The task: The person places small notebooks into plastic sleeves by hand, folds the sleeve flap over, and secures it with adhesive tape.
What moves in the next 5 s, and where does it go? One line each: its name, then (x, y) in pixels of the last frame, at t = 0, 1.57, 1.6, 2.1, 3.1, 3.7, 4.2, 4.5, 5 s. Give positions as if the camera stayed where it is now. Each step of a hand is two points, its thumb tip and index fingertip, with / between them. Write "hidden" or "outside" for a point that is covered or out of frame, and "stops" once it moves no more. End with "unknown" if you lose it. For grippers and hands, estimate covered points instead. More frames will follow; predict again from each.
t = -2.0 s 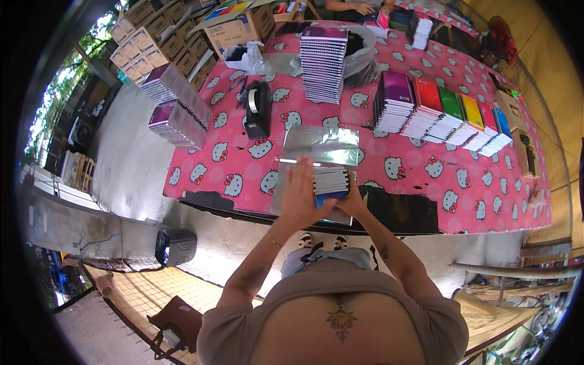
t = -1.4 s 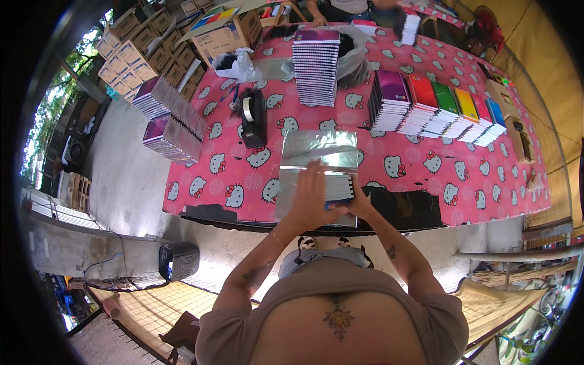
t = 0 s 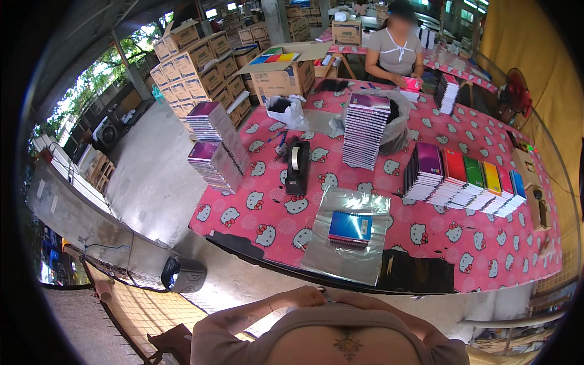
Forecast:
clear plastic sleeve: (349, 234) (349, 234) (349, 234) (349, 234) (350, 229) (355, 222) (356, 220) (358, 219) (353, 219)
left hand: (327, 301)/(320, 306) (297, 277)/(293, 277) (298, 272)/(295, 271) (267, 336)/(278, 341) (320, 229)/(319, 226) (328, 221)/(329, 224) (350, 197)/(350, 196) (358, 203)/(358, 200) (354, 201)/(362, 191)
right hand: (338, 301)/(333, 300) (325, 294)/(318, 290) (326, 293)/(319, 290) (408, 358)/(400, 357) (379, 242)/(381, 235) (378, 230)/(380, 230) (333, 253)/(342, 235) stops

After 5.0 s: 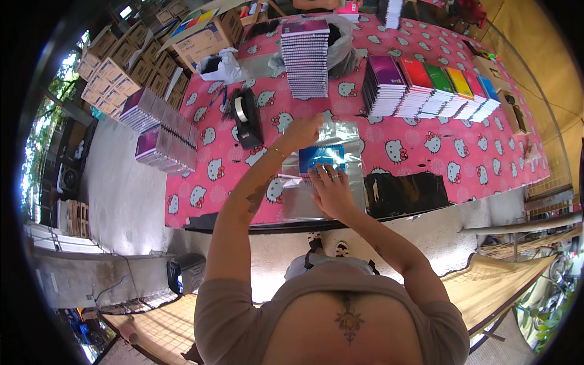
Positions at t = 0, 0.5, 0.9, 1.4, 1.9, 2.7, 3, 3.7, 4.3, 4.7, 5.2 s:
left hand: (317, 133)/(322, 121) (324, 164)/(326, 158) (324, 163)/(326, 155) (321, 166)/(322, 158) (323, 165)/(325, 160) (321, 167)/(323, 164) (319, 164)/(321, 161) (318, 174)/(318, 164) (247, 138)/(250, 138) (285, 152)/(283, 156) (319, 175)/(307, 172)
right hand: (315, 196)/(312, 171) (313, 192)/(315, 174) (340, 151)/(342, 136) (322, 141)/(322, 128) (341, 153)/(342, 138) (324, 185)/(323, 168) (328, 184)/(328, 167) (333, 177)/(330, 164) (338, 179)/(337, 169) (335, 180)/(335, 168) (326, 179)/(325, 161)

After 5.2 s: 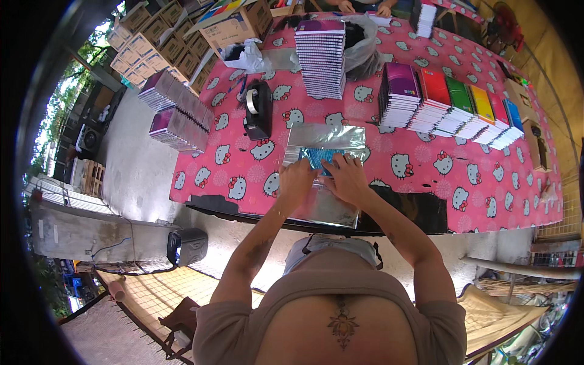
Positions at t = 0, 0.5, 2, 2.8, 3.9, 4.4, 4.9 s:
left hand: (319, 175)/(308, 170) (296, 166)/(297, 157) (298, 151)/(302, 146) (312, 150)/(319, 142) (312, 154)/(310, 135) (254, 119)/(255, 120) (293, 142)/(292, 137)
right hand: (324, 180)/(326, 163) (336, 133)/(336, 142) (334, 170)/(344, 141) (320, 144)/(319, 128) (325, 157)/(331, 139) (323, 155)/(334, 140) (324, 156)/(333, 143)

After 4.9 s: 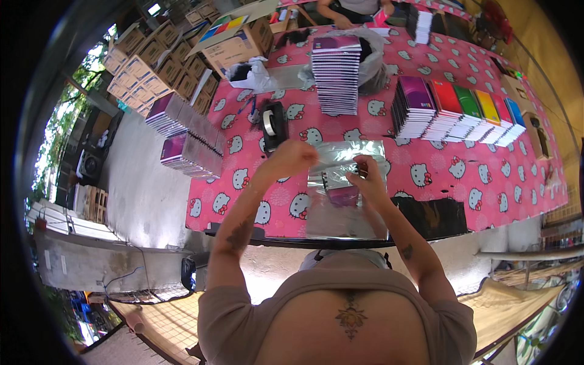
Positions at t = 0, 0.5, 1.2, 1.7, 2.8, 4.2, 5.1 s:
notebook stack with blue and purple covers: (341, 184) (339, 185) (347, 181) (347, 193) (348, 192) (348, 200) (348, 193)
clear plastic sleeve: (341, 182) (339, 183) (349, 180) (347, 191) (348, 188) (348, 196) (348, 191)
left hand: (318, 164)/(315, 160) (334, 173)/(334, 171) (330, 195)/(325, 182) (277, 151)/(273, 148) (329, 181)/(333, 176) (343, 198)/(347, 185) (271, 146)/(268, 146)
right hand: (347, 175)/(354, 161) (345, 177)/(353, 160) (355, 191)/(355, 177) (357, 186)/(357, 170) (364, 196)/(377, 169) (357, 200)/(355, 178) (353, 185)/(357, 171)

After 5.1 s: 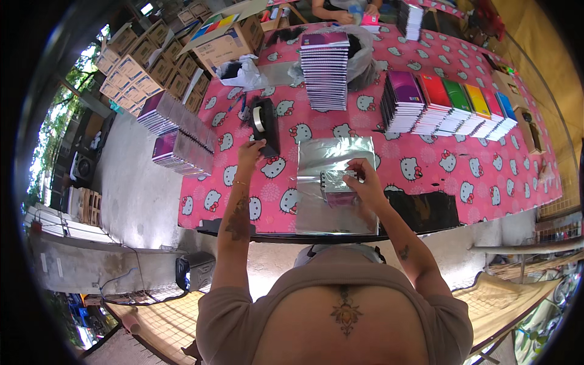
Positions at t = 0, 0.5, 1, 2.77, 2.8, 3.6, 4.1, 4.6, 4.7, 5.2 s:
blue spiral notebook: (506, 106) (506, 106) (506, 106) (514, 110) (514, 111) (494, 183) hidden hidden hidden hidden
yellow spiral notebook: (477, 99) (477, 99) (477, 99) (477, 99) (477, 99) (500, 106) (493, 181) (534, 178) stops
red spiral notebook: (434, 91) (434, 91) (434, 91) (434, 91) (434, 91) (434, 91) (501, 152) (524, 181) stops
yellow spiral notebook: hidden hidden hidden hidden hidden hidden (498, 108) (498, 108) (489, 111) (500, 142)
green spiral notebook: (456, 96) (456, 96) (456, 96) (456, 96) (456, 96) (456, 96) (456, 96) (451, 95) (440, 95) (456, 105)
left hand: (263, 141)/(261, 141) (286, 144)/(282, 143) (335, 172)/(335, 173) (489, 143)/(492, 126) (496, 141)/(499, 126) (470, 144)/(476, 126) (480, 135)/(480, 130) (466, 113)/(471, 98) (451, 113)/(459, 101) (481, 134)/(488, 124)
right hand: (344, 178)/(349, 164) (346, 178)/(351, 165) (341, 180)/(346, 162) (505, 131)/(512, 117) (507, 131)/(512, 116) (480, 129)/(486, 112) (483, 179)/(482, 172) (485, 129)/(486, 116) (477, 135)/(473, 121) (489, 168)/(487, 156)

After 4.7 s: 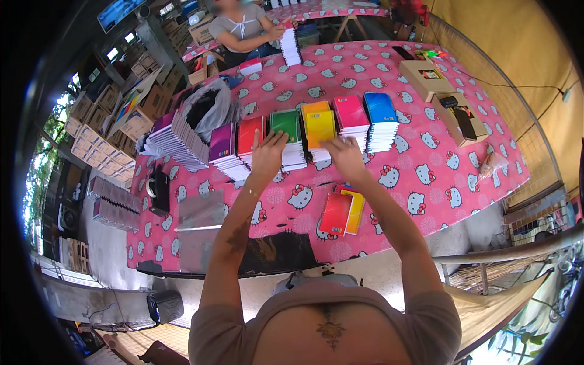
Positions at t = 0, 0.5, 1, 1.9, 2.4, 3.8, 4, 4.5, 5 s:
yellow spiral notebook: (320, 129) (340, 162) (356, 196) (356, 196) (356, 196) hidden hidden hidden hidden
green spiral notebook: (285, 127) (296, 134) (336, 199) (336, 199) (336, 199) hidden hidden hidden hidden
blue spiral notebook: (381, 108) (381, 108) (386, 107) (361, 201) (361, 201) hidden hidden hidden hidden
pink spiral notebook: (351, 111) (351, 111) (356, 110) (346, 210) (346, 210) hidden hidden hidden hidden
purple spiral notebook: (221, 142) (221, 142) (221, 142) (221, 142) (224, 139) (274, 237) hidden hidden hidden
stack of multicolored notebooks: hidden hidden hidden hidden hidden (274, 244) (221, 240) (217, 243) (215, 244)
left hand: (280, 148)/(286, 131) (292, 167)/(295, 153) (359, 132)/(361, 118) (256, 148)/(249, 129) (233, 148)/(234, 139) (262, 258)/(263, 240) (227, 254)/(215, 234) (223, 257)/(209, 232) (222, 260)/(208, 230)
right hand: (333, 157)/(323, 144) (350, 193)/(341, 181) (386, 130)/(382, 111) (378, 209)/(380, 200) (369, 210)/(373, 203) (273, 225)/(275, 227) (229, 240)/(231, 211) (215, 259)/(222, 231) (218, 258)/(222, 230)

